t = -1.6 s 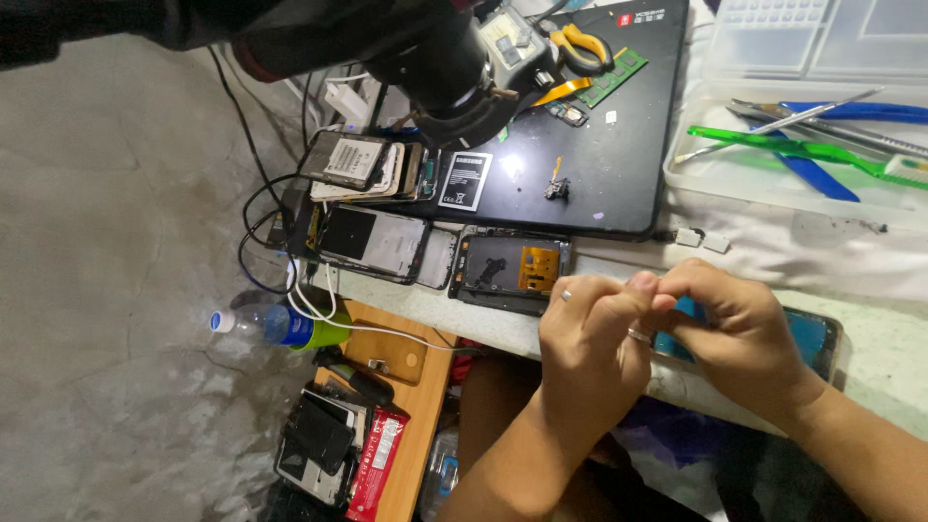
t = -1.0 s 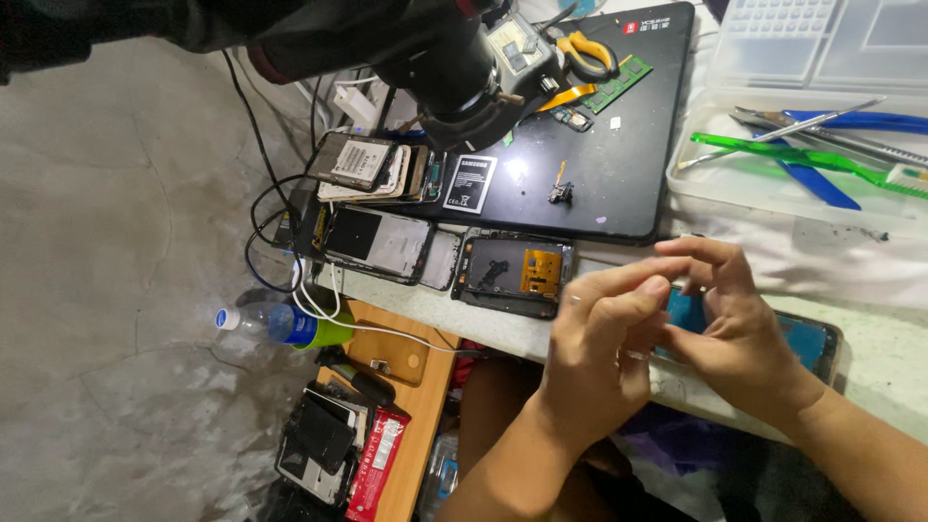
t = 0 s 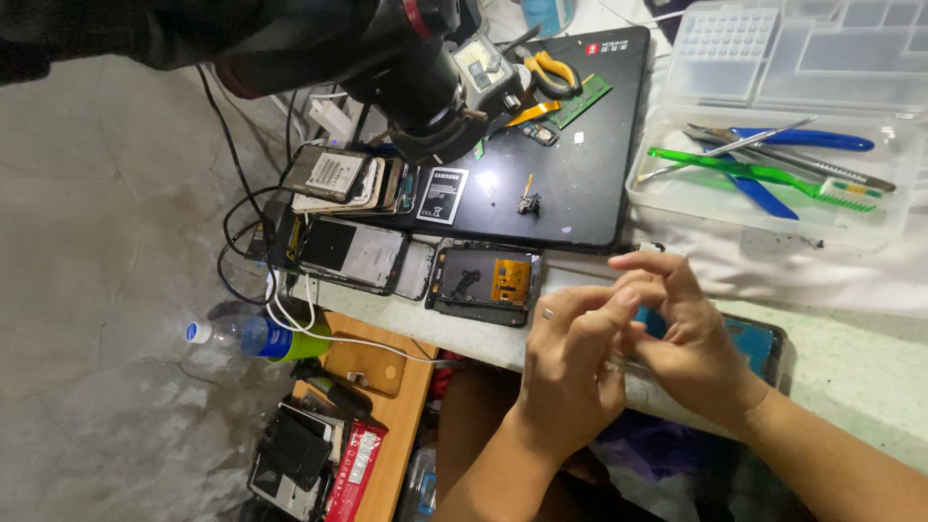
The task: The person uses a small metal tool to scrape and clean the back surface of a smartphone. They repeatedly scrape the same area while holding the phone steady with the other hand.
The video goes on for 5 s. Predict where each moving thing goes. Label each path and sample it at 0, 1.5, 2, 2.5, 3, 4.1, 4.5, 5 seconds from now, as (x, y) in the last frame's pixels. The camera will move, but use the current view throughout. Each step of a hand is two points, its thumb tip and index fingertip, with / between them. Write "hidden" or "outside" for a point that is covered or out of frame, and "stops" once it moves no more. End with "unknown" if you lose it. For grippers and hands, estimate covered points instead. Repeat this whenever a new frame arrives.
smartphone frame with blue backing: (706, 344) (710, 355) (710, 352) (712, 347) (704, 357) (695, 354) (686, 353) (687, 345)
thin metal craft knife: hidden hidden (605, 313) (605, 316) (586, 316) (548, 326) (490, 335) (563, 342)
left hand: (617, 328)/(628, 296) (615, 336)/(630, 292) (610, 319)/(591, 290) (608, 323)/(595, 291) (610, 309)/(570, 282) (557, 330)/(503, 309) (510, 341)/(446, 338) (576, 344)/(563, 321)
right hand: (620, 332)/(620, 265) (648, 338)/(631, 311) (638, 340)/(627, 318) (631, 340)/(620, 324) (631, 344)/(615, 319) (615, 332)/(614, 316) (545, 210)/(540, 196) (677, 373)/(688, 311)

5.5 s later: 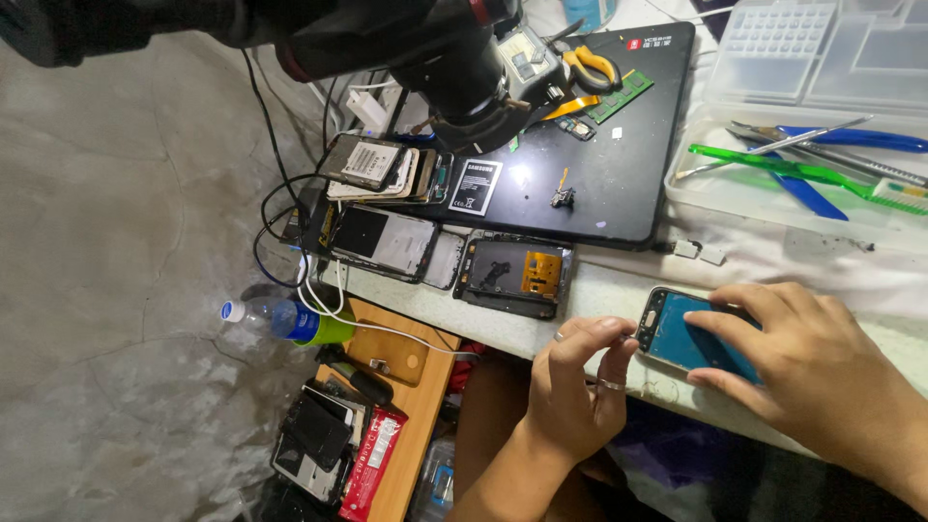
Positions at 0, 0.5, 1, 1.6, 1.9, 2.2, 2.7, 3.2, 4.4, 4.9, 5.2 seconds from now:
smartphone frame with blue backing: (732, 348) (736, 348) (762, 327) (770, 317) (780, 320) (789, 314) (800, 306) (793, 305) (778, 312) (790, 309) (786, 312)
thin metal craft knife: (616, 338) hidden hidden hidden hidden (652, 334) (675, 336) hidden hidden hidden hidden
left hand: (631, 341)/(611, 324) (634, 344)/(624, 327) (663, 326)/(685, 285) (662, 338)/(700, 306) (698, 336)/(682, 337) (687, 352)/(661, 356) (693, 360)/(665, 360) (688, 354)/(670, 358) (716, 325)/(712, 308) (659, 345)/(642, 344) (716, 339)/(707, 325)
right hand: (701, 382)/(698, 318) (699, 382)/(699, 317) (719, 358)/(727, 296) (681, 342)/(678, 314) (700, 339)/(680, 319) (692, 351)/(679, 323) (691, 348)/(678, 314) (692, 342)/(693, 318) (676, 334)/(700, 330) (682, 349)/(668, 323) (692, 336)/(687, 319)

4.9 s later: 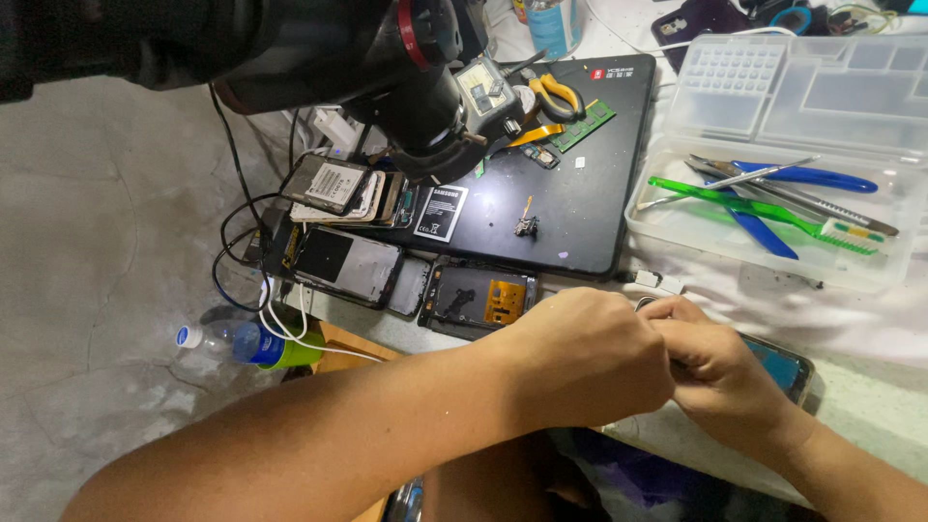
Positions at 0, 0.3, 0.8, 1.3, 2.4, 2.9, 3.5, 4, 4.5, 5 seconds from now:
smartphone frame with blue backing: (721, 355) (720, 357) (722, 354) (728, 352) (723, 350) (727, 363) (719, 369) (712, 359) (704, 363) (705, 366)
left hand: (610, 381)/(595, 379) (660, 379)/(652, 364) (618, 374)/(602, 365) (630, 371)/(616, 357) (658, 369)/(654, 353) (652, 358)/(660, 341) (642, 352)/(652, 337) (608, 350)/(597, 346) (539, 353)/(517, 374) (546, 367)/(526, 389)
right hand: (635, 382)/(622, 357) (646, 368)/(640, 353) (639, 381)/(630, 351) (650, 370)/(634, 338) (637, 356)/(635, 304) (668, 357)/(651, 281) (653, 348)/(638, 325) (639, 375)/(631, 351) (617, 377)/(618, 358) (624, 381)/(618, 362)

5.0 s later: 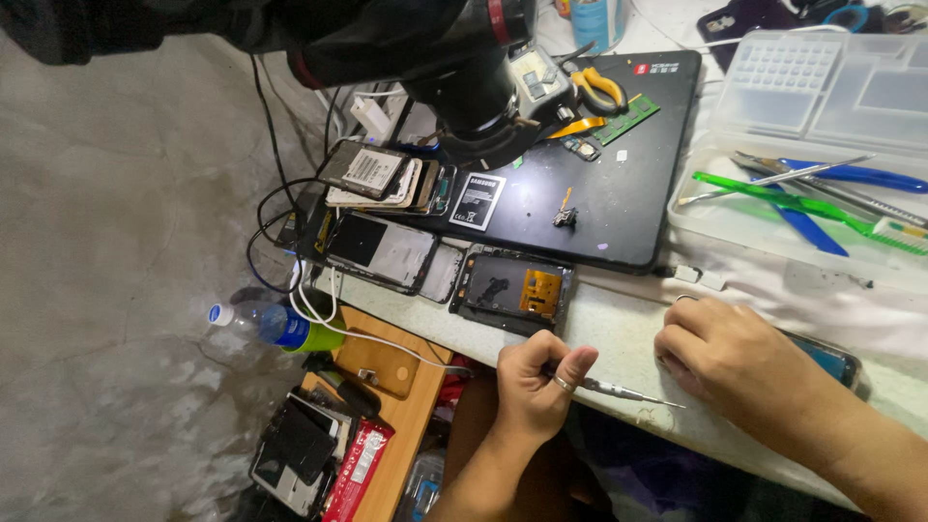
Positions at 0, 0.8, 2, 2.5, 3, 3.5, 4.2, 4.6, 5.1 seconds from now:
thin metal craft knife: hidden (611, 387) (615, 388) (617, 389) (616, 390) (617, 390) (611, 389) (616, 368) (612, 336)
left hand: (591, 353)/(568, 375) (592, 349)/(571, 372) (599, 352)/(576, 373) (600, 352)/(577, 373) (601, 357)/(579, 377) (600, 354)/(576, 374) (600, 356)/(574, 377) (607, 358)/(576, 363) (604, 348)/(594, 329)
right hand: (671, 371)/(666, 351) (668, 360)/(638, 320) (664, 356)/(633, 317) (668, 362)/(646, 312) (666, 368)/(635, 324) (670, 376)/(628, 343) (566, 206)/(558, 166) (790, 257)/(828, 292) (721, 404)/(735, 313)

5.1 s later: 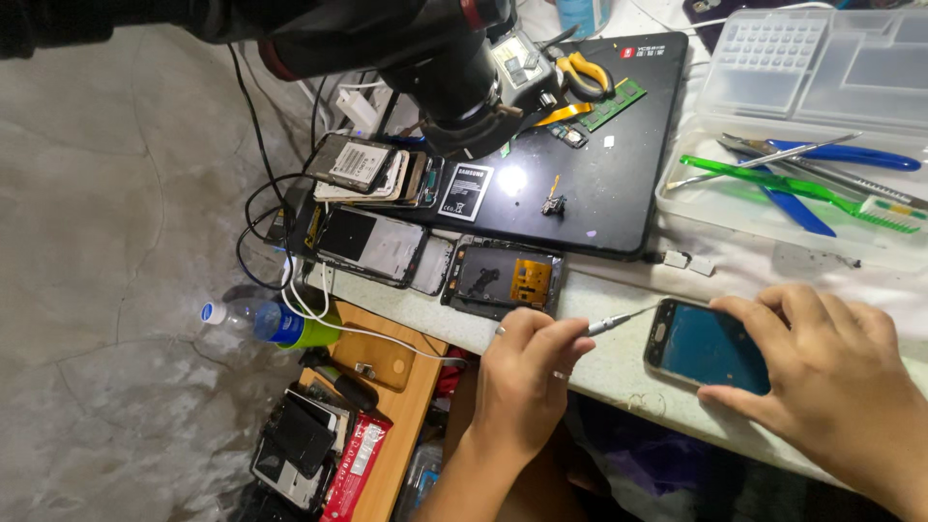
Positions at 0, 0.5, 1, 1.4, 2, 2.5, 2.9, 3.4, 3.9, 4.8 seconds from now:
smartphone frame with blue backing: (742, 361) (739, 375) (739, 376) (738, 376) (748, 378) (743, 375) (732, 382) (727, 382) stops
thin metal craft knife: (597, 326) (604, 343) (615, 344) (628, 339) hidden hidden hidden hidden hidden hidden
left hand: (590, 339)/(580, 320) (594, 354)/(611, 338) (605, 363)/(625, 340) (611, 362)/(623, 353) (654, 367)/(648, 356) (637, 354)/(612, 351) (630, 364)/(610, 357) (653, 328)/(634, 335) (637, 352)/(609, 349) (652, 340)/(631, 349)
right hand: (709, 393)/(723, 301) (713, 416)/(703, 328) (713, 420)/(698, 325) (712, 419)/(697, 323) (710, 418)/(701, 328) (703, 415)/(699, 322) (701, 420)/(697, 323) (697, 422)/(706, 332) (697, 423)/(697, 326) (697, 418)/(698, 324)

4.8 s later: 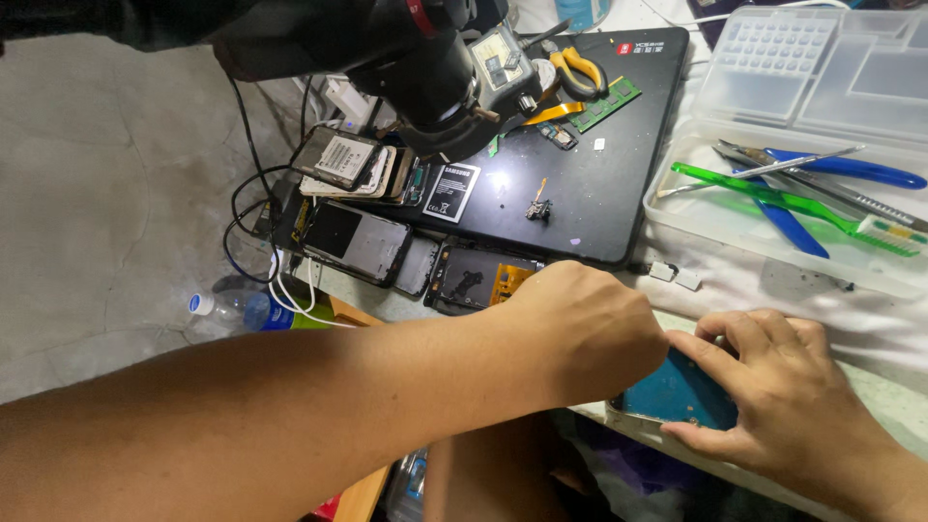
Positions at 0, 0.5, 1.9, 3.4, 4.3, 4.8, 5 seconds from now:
smartphone frame with blue backing: (706, 391) (685, 404) (689, 405) (692, 408) (691, 408) stops
left hand: (625, 354)/(604, 362) (601, 354)/(582, 353) (623, 370)/(606, 365) (633, 381)/(620, 376) (590, 386)/(584, 371) (627, 381)/(609, 363) (632, 364)/(617, 362)
right hand: (674, 433)/(680, 335) (650, 429)/(675, 342) (648, 430)/(677, 347) (646, 423)/(682, 342) (647, 430)/(676, 347) (653, 429)/(673, 343) (643, 426)/(679, 352)

